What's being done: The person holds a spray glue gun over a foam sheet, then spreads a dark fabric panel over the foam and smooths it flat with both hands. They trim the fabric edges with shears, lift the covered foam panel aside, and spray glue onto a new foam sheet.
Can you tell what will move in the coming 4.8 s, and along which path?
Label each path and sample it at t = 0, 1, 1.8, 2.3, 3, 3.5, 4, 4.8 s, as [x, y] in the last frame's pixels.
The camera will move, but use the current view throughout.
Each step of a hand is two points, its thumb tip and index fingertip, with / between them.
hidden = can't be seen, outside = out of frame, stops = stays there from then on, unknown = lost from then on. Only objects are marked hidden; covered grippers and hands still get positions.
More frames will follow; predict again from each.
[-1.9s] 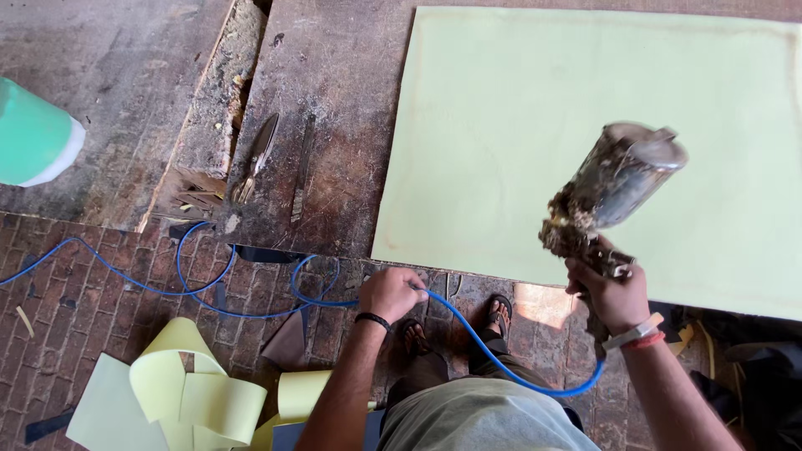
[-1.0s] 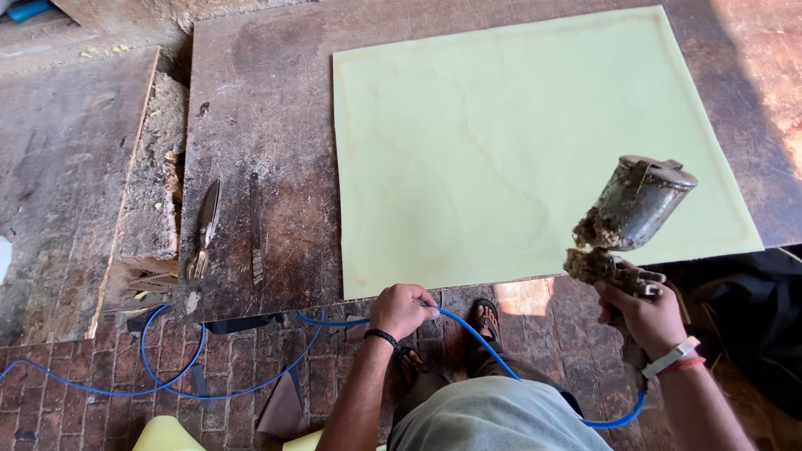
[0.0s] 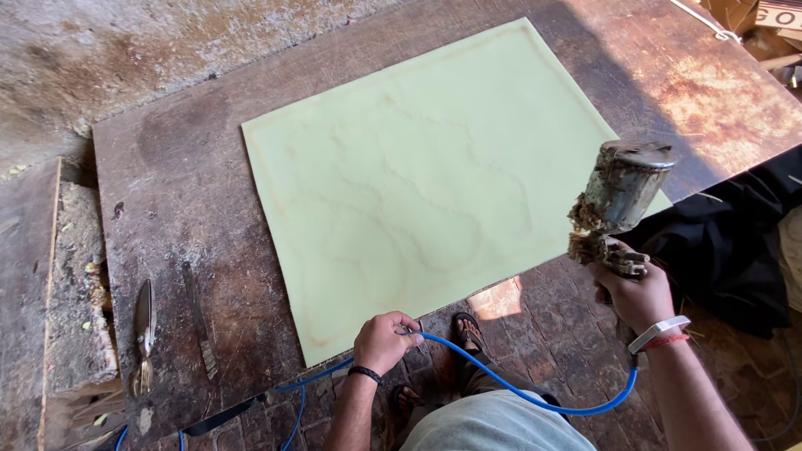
metal spray glue gun: [617, 210] [727, 168] outside outside [486, 42] [420, 275] [294, 443] outside
blue air hose: [489, 372] [554, 326] [583, 262] [597, 299] [452, 289] outside outside outside
left hand: [421, 340]/[414, 332] [479, 294]/[473, 289] [496, 258]/[489, 256] [507, 274]/[499, 272] [382, 328]/[372, 327] outside outside outside
right hand: [593, 265]/[595, 247] [685, 218]/[691, 201] [736, 113]/[737, 117] [765, 174]/[773, 156] [477, 106]/[472, 90] [430, 337]/[429, 309] outside/[314, 443] outside

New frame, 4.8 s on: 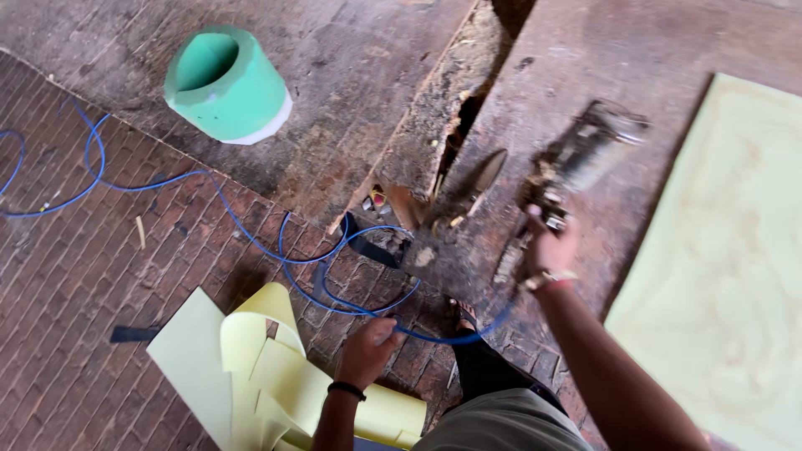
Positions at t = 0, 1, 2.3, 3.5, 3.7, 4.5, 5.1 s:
metal spray glue gun: [574, 163] [449, 128] stops
blue air hose: [432, 338] [375, 252] stops
left hand: [398, 335]/[391, 322] [374, 288]/[376, 277] outside outside outside outside outside
right hand: [532, 208]/[543, 208] [421, 211]/[436, 202] outside outside outside outside outside

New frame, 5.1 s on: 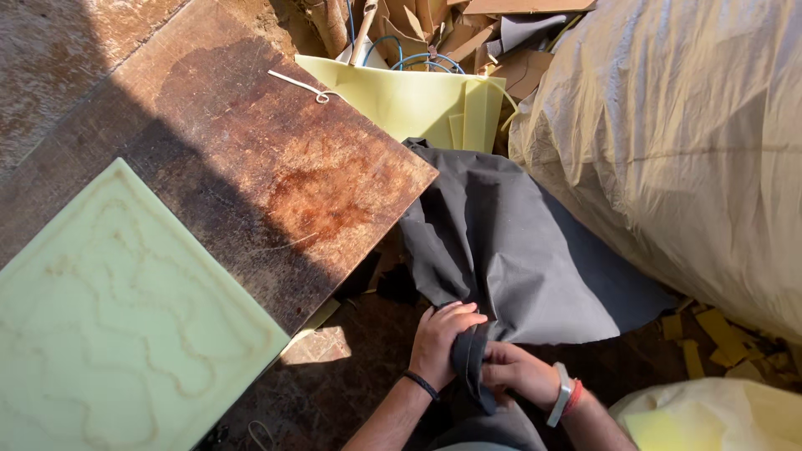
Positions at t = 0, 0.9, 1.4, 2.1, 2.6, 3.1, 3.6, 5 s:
dark fabric panel: [514, 257] [433, 364] outside [359, 425] outside outside outside [364, 434]
left hand: [473, 329]/[477, 311] outside outside outside outside outside outside outside
right hand: [488, 378]/[473, 373] [545, 341]/[543, 325] [370, 429]/[362, 417] outside outside outside outside outside

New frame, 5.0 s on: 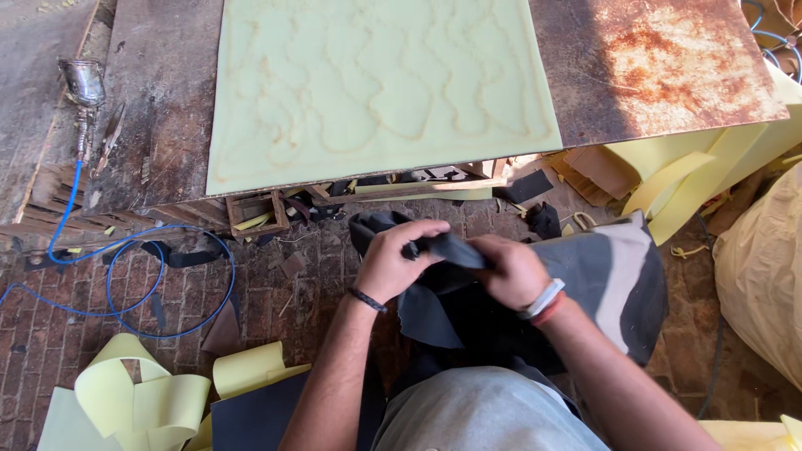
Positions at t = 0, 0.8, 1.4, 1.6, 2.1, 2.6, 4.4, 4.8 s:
dark fabric panel: [526, 288] [426, 236] [394, 248] [403, 233] [367, 238] [308, 198] [302, 76] outside
left hand: [436, 255]/[441, 227] [77, 192]/[90, 199] [9, 206]/outside [90, 256]/[95, 235] outside outside outside outside
right hand: [473, 271]/[461, 239] [688, 129]/[689, 117] [727, 193]/[720, 188] [730, 194]/[720, 190] [699, 212]/[689, 209] [683, 204]/[671, 204] unknown

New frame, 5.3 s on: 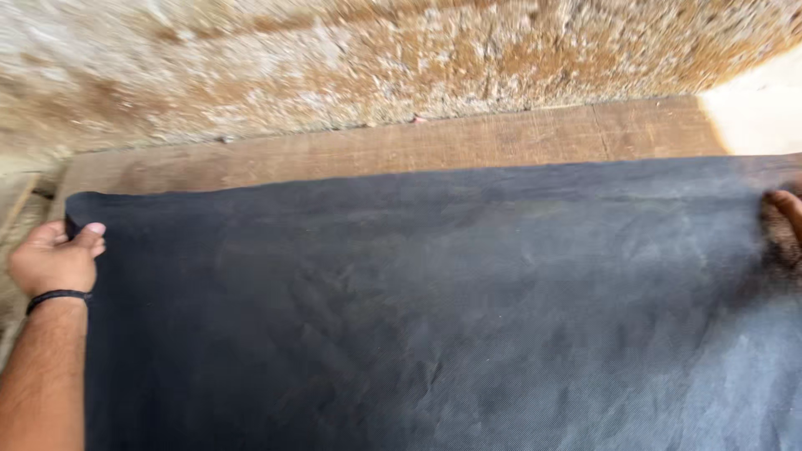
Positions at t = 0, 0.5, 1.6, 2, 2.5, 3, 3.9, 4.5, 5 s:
dark fabric panel: [439, 307] [432, 309] [327, 336] [323, 350] [296, 400] outside outside outside [501, 445]
left hand: [106, 210]/[91, 204] [161, 214]/[147, 216] [210, 306]/[196, 304] [204, 331]/[198, 342] [182, 447]/[189, 446] outside outside/[255, 444] outside outside/[464, 450]
right hand: [750, 184]/[733, 206] [699, 207]/[732, 186] [240, 265]/[243, 226] [251, 256]/[249, 223] [248, 355]/[233, 315] [240, 382]/[229, 340] outside outside outside

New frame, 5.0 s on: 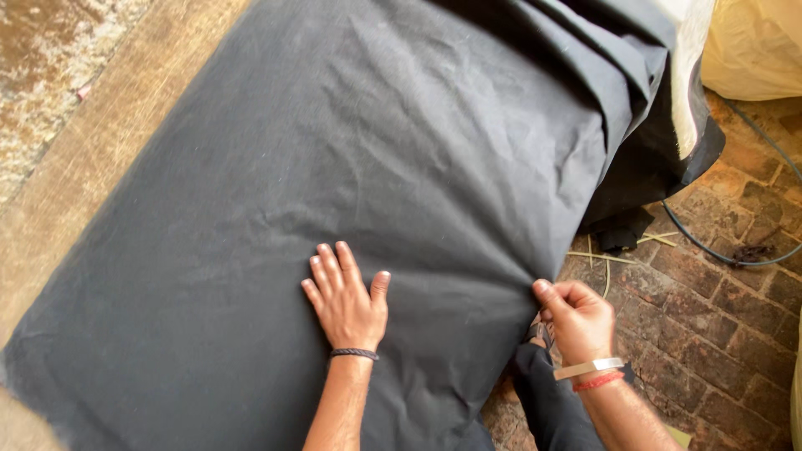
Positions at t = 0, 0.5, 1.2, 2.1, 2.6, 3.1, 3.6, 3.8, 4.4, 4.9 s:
dark fabric panel: [363, 213] [407, 156] [427, 131] [401, 121] stops
left hand: [389, 270]/[340, 240] [499, 174]/[467, 137] [541, 157]/[502, 119] [493, 158]/[460, 123] [338, 69]/[303, 50] [322, 34]/[288, 16] [313, 40]/[279, 21] [313, 37]/[277, 22] [497, 107]/[463, 79] [422, 269]/[374, 266]
right hand: [542, 285]/[544, 294] [602, 137]/[635, 125] [700, 72]/[729, 55] [561, 109]/[546, 80] [381, 35]/outside [325, 14]/outside [404, 41]/outside [461, 70]/[476, 14] [555, 102]/[577, 49] [487, 173]/[474, 126]

